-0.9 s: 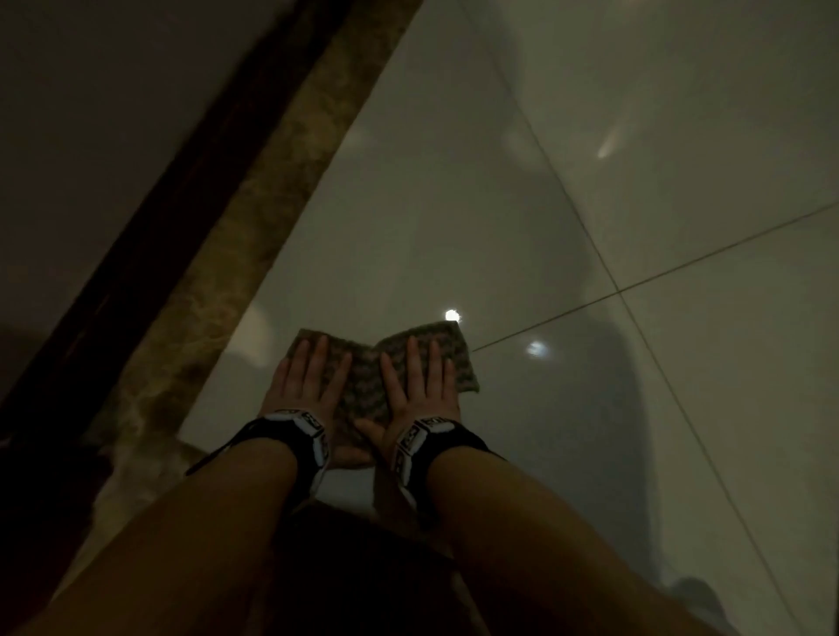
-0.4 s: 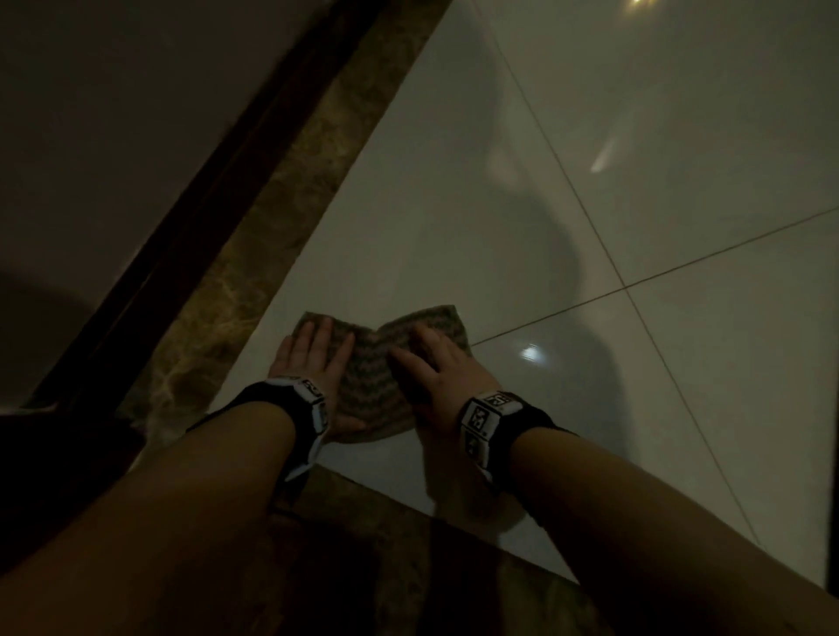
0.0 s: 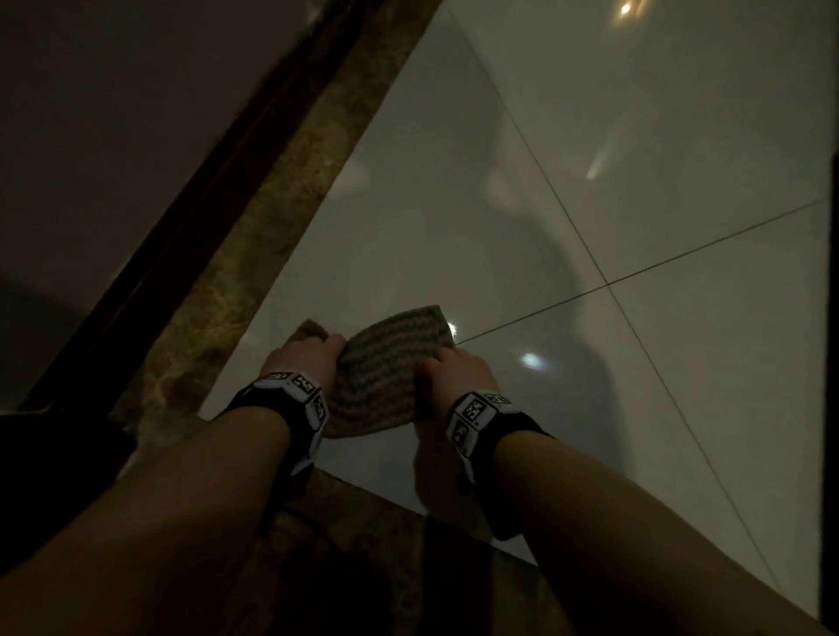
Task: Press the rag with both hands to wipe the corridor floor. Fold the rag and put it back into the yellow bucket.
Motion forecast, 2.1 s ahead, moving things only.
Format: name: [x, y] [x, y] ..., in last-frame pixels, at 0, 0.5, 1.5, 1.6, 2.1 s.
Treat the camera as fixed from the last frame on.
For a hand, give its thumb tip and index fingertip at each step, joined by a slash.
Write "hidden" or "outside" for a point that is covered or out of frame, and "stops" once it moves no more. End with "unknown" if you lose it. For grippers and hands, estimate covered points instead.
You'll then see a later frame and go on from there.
gray-brown striped rag: [375, 371] [374, 364] [448, 312] [467, 303] outside
left hand: [336, 380]/[335, 352] [341, 397]/[341, 382] [440, 284]/[436, 277] [465, 256]/[455, 247] outside
right hand: [422, 392]/[420, 364] [428, 381]/[432, 362] [489, 286]/[481, 286] [518, 249]/[507, 247] outside

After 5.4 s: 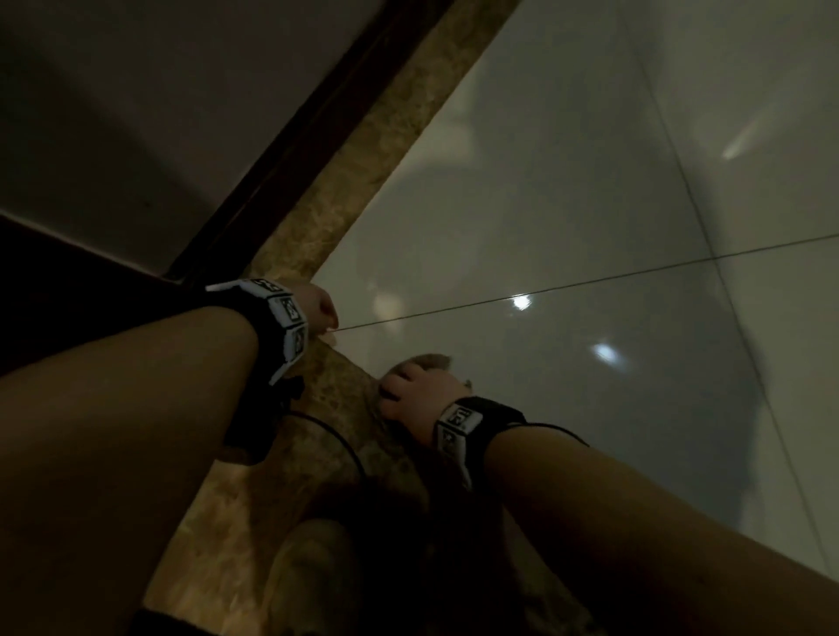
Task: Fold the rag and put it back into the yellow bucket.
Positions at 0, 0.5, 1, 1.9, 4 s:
gray-brown striped rag: [414, 378] [644, 255] [723, 266] hidden hidden
left hand: [341, 317]/[334, 316] [451, 302]/[441, 300] [513, 301]/[503, 298] unknown
right hand: [405, 425]/[373, 399] [643, 229]/[628, 233] [727, 257]/[727, 242] unknown

